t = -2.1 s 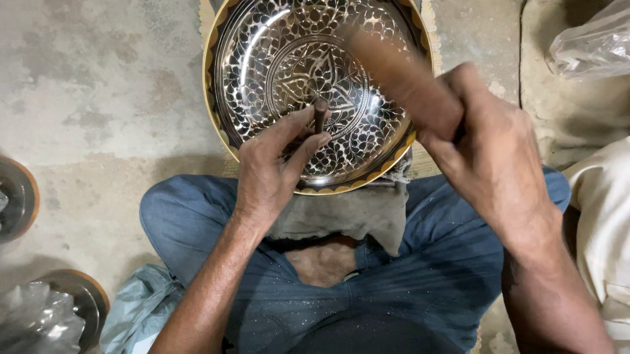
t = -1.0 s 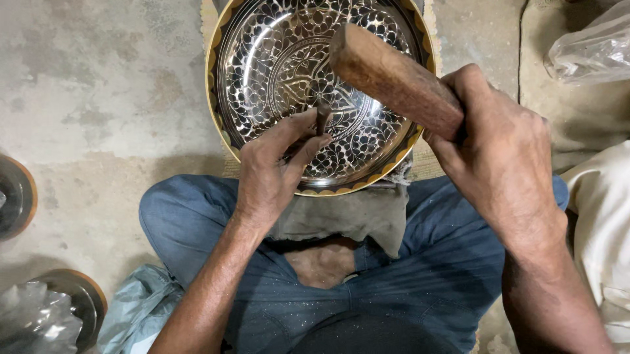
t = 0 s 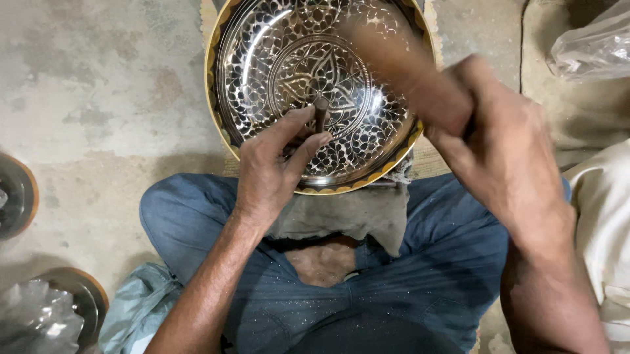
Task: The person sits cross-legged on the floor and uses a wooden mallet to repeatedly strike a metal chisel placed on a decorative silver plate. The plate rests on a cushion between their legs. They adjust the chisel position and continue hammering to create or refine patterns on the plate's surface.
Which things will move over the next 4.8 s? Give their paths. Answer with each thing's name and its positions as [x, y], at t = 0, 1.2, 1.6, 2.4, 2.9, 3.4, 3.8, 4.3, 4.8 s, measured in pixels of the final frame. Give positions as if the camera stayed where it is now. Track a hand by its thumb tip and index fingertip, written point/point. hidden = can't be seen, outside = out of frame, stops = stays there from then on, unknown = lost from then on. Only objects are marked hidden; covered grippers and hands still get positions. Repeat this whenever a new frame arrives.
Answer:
wooden mallet: [413, 79] [392, 87] [393, 77] [403, 74] [393, 73] [388, 89] [389, 114] [388, 78] [397, 78]
metal chisel: [320, 116] [321, 116] [321, 120] [319, 117] [318, 118] [318, 117] [316, 134] [318, 120] [316, 118]
right hand: [434, 128]/[454, 95] [421, 128]/[430, 111] [425, 127]/[442, 100] [420, 132]/[441, 102] [427, 122]/[448, 92] [415, 120]/[424, 99] [433, 109]/[441, 106] [422, 109]/[444, 86] [428, 115]/[434, 100]

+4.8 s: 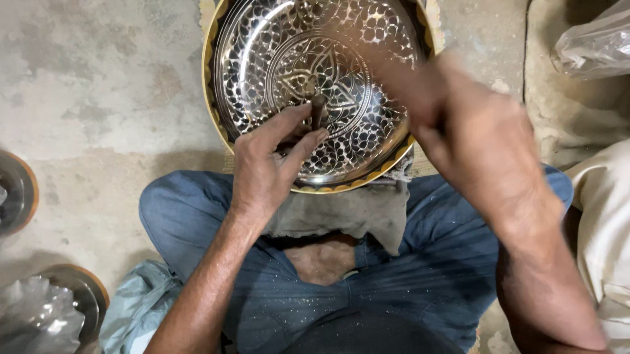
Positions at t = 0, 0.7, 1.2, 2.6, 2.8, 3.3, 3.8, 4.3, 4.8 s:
wooden mallet: [399, 74] [411, 62] [404, 68] [429, 71] [423, 74] [387, 109] [375, 127] [378, 128] [392, 125]
metal chisel: [316, 114] [316, 116] [318, 118] [319, 121] [319, 118] [314, 128] [313, 131] [314, 134] [321, 134]
right hand: [430, 111]/[436, 96] [418, 119]/[446, 89] [421, 128]/[443, 103] [426, 139]/[453, 123] [428, 133]/[453, 112] [432, 127]/[439, 105] [430, 153]/[430, 138] [421, 152]/[425, 135] [419, 171]/[434, 138]

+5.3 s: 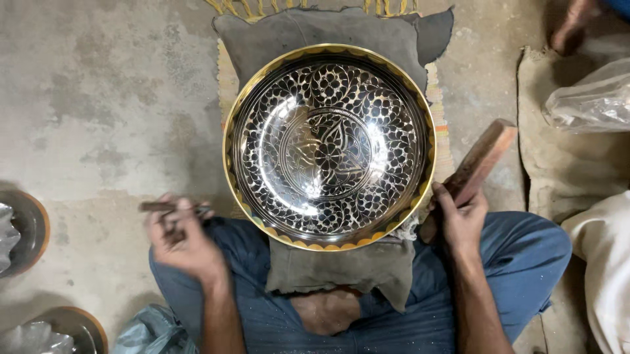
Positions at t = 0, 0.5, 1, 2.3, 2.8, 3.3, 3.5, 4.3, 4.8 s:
wooden mallet: [472, 172] [445, 168] [473, 175] [435, 166] [427, 160] [431, 126] [427, 145] [437, 118] [440, 131]
metal chisel: [169, 206] [229, 182] [209, 202] [362, 167] [369, 169] stops
left hand: [185, 200]/[173, 192] [245, 190]/[234, 180] [224, 201]/[211, 192] [372, 184]/[363, 168] [377, 189]/[372, 168] [379, 186]/[371, 164] [379, 187]/[372, 164] [378, 188]/[372, 165] [378, 191]/[370, 173]
right hand: [434, 179]/[442, 182] [415, 185]/[431, 159] [433, 175]/[437, 176] [401, 188]/[420, 164] [450, 192]/[449, 154] [459, 146]/[466, 122] [468, 159]/[464, 140] [472, 147]/[488, 124] [477, 164]/[479, 143]

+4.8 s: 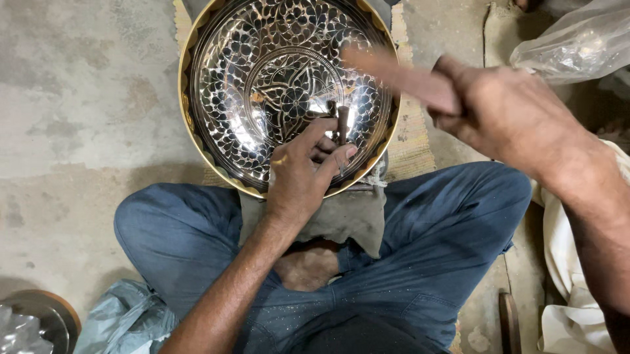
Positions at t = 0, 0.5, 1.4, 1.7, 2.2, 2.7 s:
wooden mallet: [408, 82] [412, 70] [421, 71] [414, 105] [408, 125] [389, 313]
metal chisel: [343, 127] [343, 128] [342, 129] [343, 131] [343, 136] [230, 190]
left hand: [352, 151]/[343, 134] [350, 152]/[343, 131] [348, 155]/[343, 131] [348, 157]/[342, 135] [347, 159]/[344, 139] [239, 192]/[230, 179]
right hand: [446, 119]/[448, 99] [436, 123]/[448, 95] [436, 122]/[447, 96] [443, 131]/[448, 114] [453, 141]/[447, 131] [408, 213]/[416, 178]

